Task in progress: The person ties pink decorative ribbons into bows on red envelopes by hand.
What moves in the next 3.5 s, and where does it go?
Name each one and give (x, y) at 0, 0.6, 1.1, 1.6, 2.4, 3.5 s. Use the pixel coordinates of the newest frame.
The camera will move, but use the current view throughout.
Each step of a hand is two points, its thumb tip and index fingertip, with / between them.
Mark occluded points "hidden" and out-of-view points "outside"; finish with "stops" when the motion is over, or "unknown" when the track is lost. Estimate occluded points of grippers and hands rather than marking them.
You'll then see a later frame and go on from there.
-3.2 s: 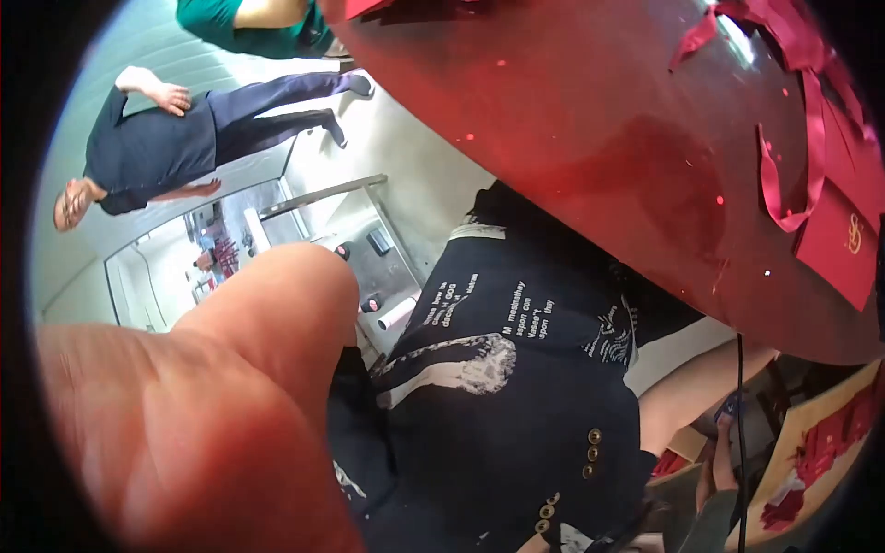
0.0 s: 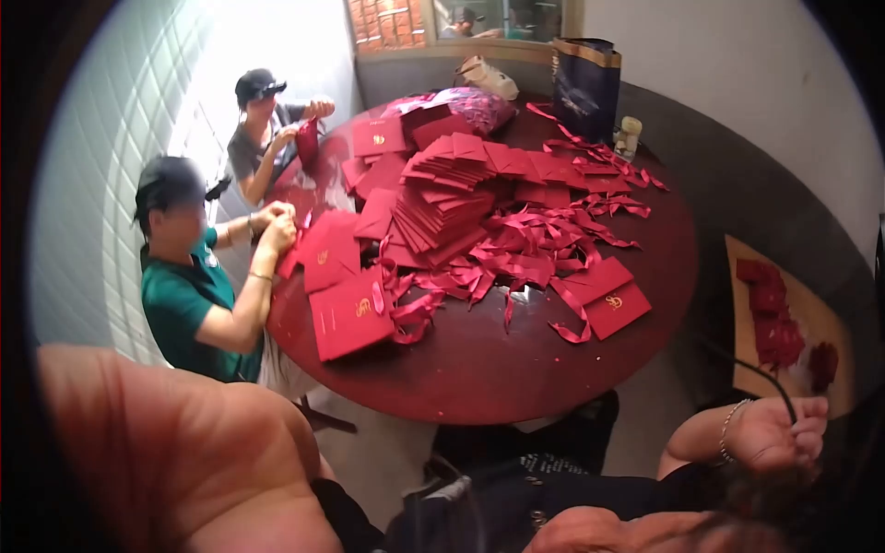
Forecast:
black cable: (774, 384) (762, 404) (727, 417) (678, 431) (691, 455) (655, 408)
right hand: (807, 456)/(805, 471) (793, 460)/(811, 475) (759, 414)/(772, 401) (677, 382)/(677, 378) (711, 425)/(699, 429) (680, 350)/(687, 348)

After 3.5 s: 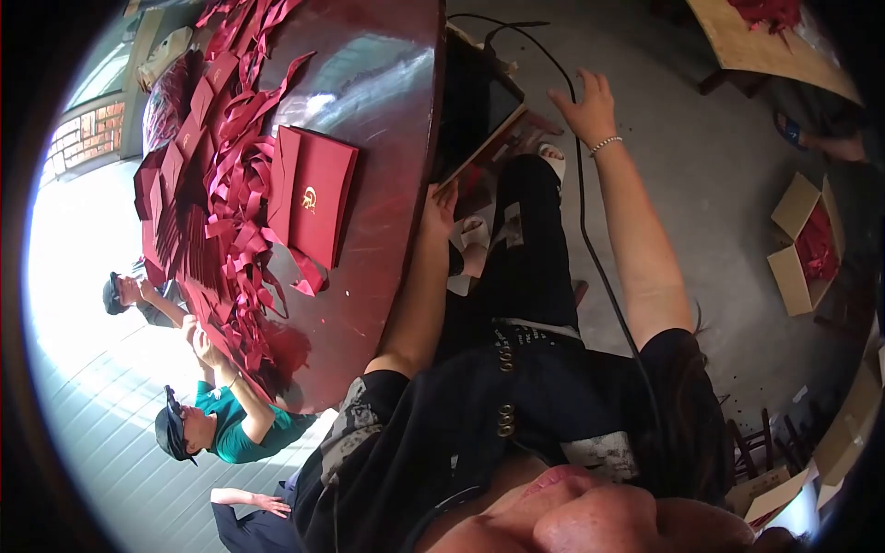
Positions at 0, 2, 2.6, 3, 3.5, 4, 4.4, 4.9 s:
red paper gift bag with gold logo: (312, 195) (312, 195) (312, 195) (312, 195) (312, 195) (312, 195) (312, 195) (315, 177)
black cable: (581, 194) (599, 110) (642, 185) (644, 196) (662, 229) (646, 141) (603, 167) (506, 227)
left hand: (430, 183)/(439, 180) (430, 198)/(429, 196) (431, 175)/(426, 168) (438, 175)/(433, 168) (476, 222)/(472, 206) (453, 372)/(460, 340) (338, 433)/(327, 413) (266, 357)/(255, 336)
right hand: (570, 86)/(583, 74) (575, 102)/(568, 87) (629, 196)/(615, 193) (631, 219)/(618, 215) (665, 271)/(650, 246) (660, 151)/(638, 126) (220, 185)/(216, 194) (318, 186)/(277, 126)

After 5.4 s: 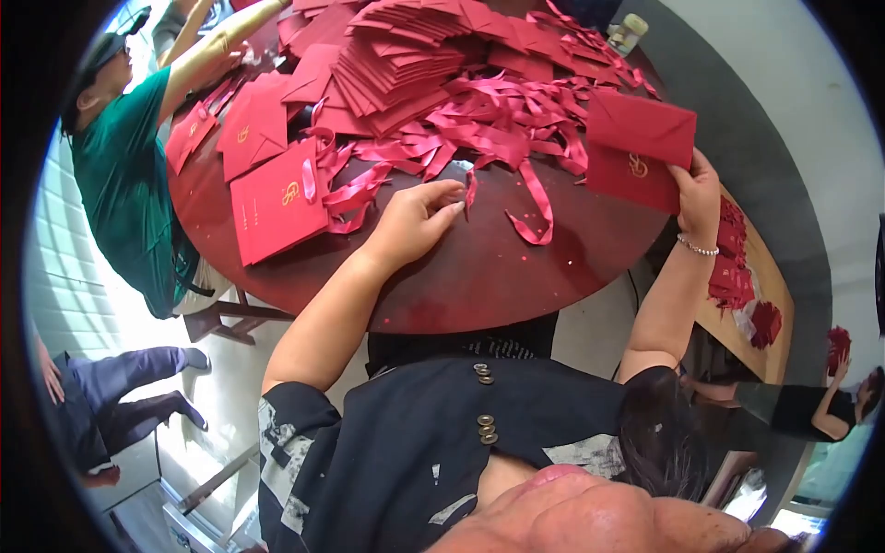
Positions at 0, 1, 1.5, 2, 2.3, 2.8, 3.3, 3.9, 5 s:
red paper gift bag with gold logo: (637, 149) (437, 118) (443, 113) (468, 186) (441, 165) (422, 150) (419, 147) (418, 173) (440, 209)
pink satin ribbon: (539, 214) (539, 214) (539, 214) (539, 214) (539, 214) (533, 226) (513, 203) (520, 200) (465, 159)
left hand: (460, 210)/(460, 185) (402, 115)/(405, 104) (433, 122)/(424, 105) (469, 175)/(461, 148) (433, 140)/(409, 135) (396, 122)/(392, 119) (390, 123)/(387, 120) (397, 143)/(386, 132) (431, 172)/(433, 165)
right hand: (663, 160)/(662, 140) (494, 131)/(504, 111) (505, 123)/(512, 111) (486, 161)/(465, 152) (533, 162)/(530, 150) (510, 216)/(511, 206) (502, 180)/(500, 175) (510, 180)/(507, 175) (471, 166)/(458, 156)

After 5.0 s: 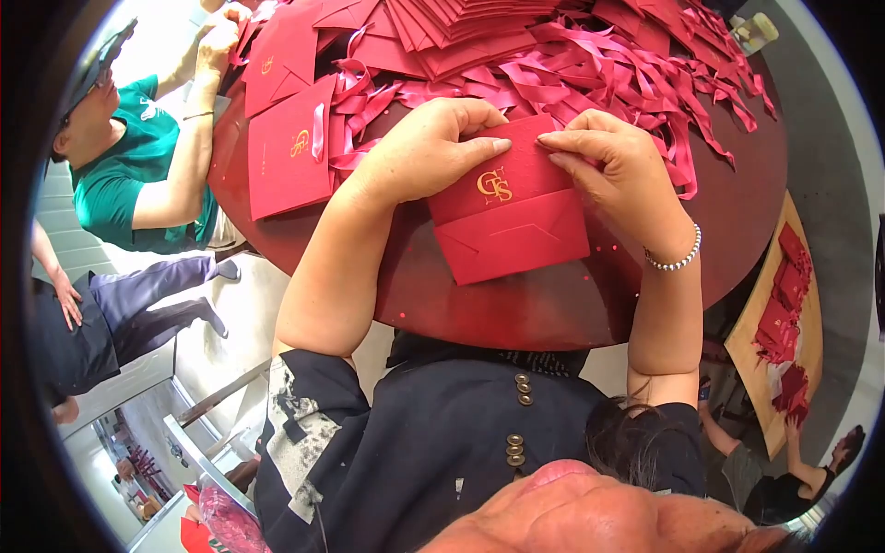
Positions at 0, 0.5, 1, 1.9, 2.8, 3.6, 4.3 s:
red paper gift bag with gold logo: (505, 200) (508, 204) (514, 216) (526, 219) (518, 216) (529, 252) (537, 246)
pink satin ribbon: (553, 138) (540, 140) (541, 147) (577, 136) (539, 137) (601, 229) (582, 154)
left hand: (502, 149)/(507, 136) (508, 154)/(511, 141) (515, 160)/(514, 151) (522, 161)/(528, 158) (519, 155)/(525, 131) (539, 212)/(555, 189) (543, 206)/(549, 169)
right hand: (559, 155)/(545, 137) (556, 149)/(553, 139) (554, 154)/(553, 145) (577, 143)/(578, 137) (551, 167)/(547, 151) (557, 187)/(568, 201) (594, 94)/(585, 98)

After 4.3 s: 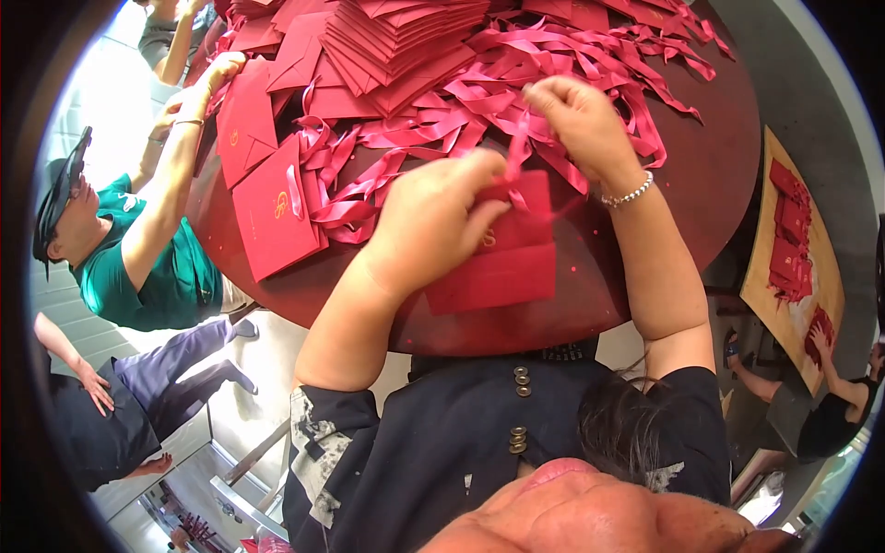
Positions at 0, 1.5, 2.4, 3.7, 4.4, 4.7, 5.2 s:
red paper gift bag with gold logo: (503, 246) (496, 253) (479, 250) (491, 243) (489, 240) (480, 237) (493, 238)
pink satin ribbon: (520, 152) (555, 155) (452, 196) (464, 193) (451, 191) (448, 181) (457, 185)
left hand: (501, 208)/(496, 174) (446, 222)/(431, 206) (433, 211)/(425, 204) (443, 211)/(446, 214) (445, 209)/(446, 207) (442, 203)/(443, 198) (446, 215)/(449, 189)
right hand: (527, 90)/(520, 96) (591, 84)/(575, 65) (476, 201)/(468, 190) (475, 190)/(477, 184) (460, 194)/(465, 186) (460, 192)/(466, 183) (465, 184)/(471, 180)

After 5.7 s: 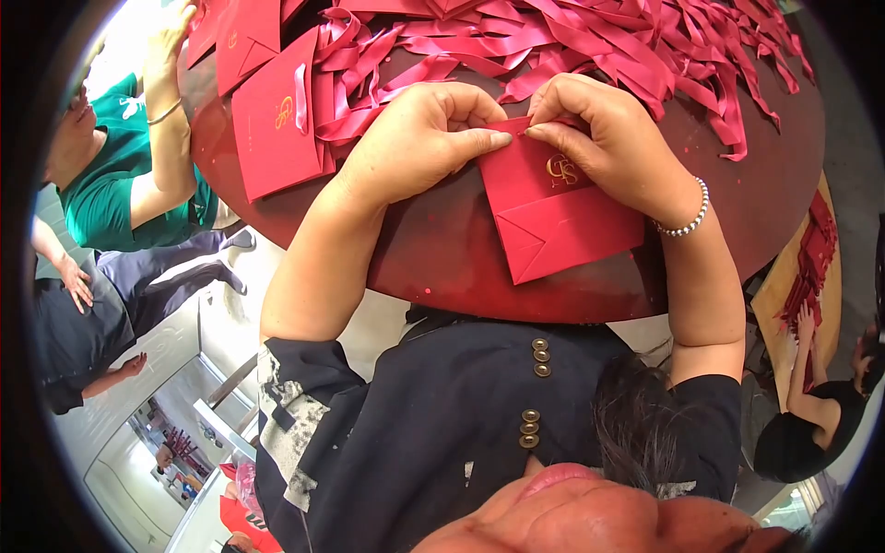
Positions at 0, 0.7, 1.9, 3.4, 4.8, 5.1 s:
red paper gift bag with gold logo: (560, 200) (558, 198) (612, 249) (604, 152) (583, 208) (567, 229)
pink satin ribbon: (526, 131) (532, 129) (668, 227) (583, 90) (586, 92) (581, 103)
left hand: (504, 141)/(502, 136) (508, 132)/(504, 119) (572, 188)/(589, 186) (517, 106)/(510, 86) (507, 100)/(522, 81) (561, 169)/(544, 137)
right hand: (540, 134)/(547, 126) (551, 143)/(550, 129) (600, 177)/(609, 177) (688, 53)/(687, 84) (616, 122)/(621, 112) (605, 130)/(608, 121)

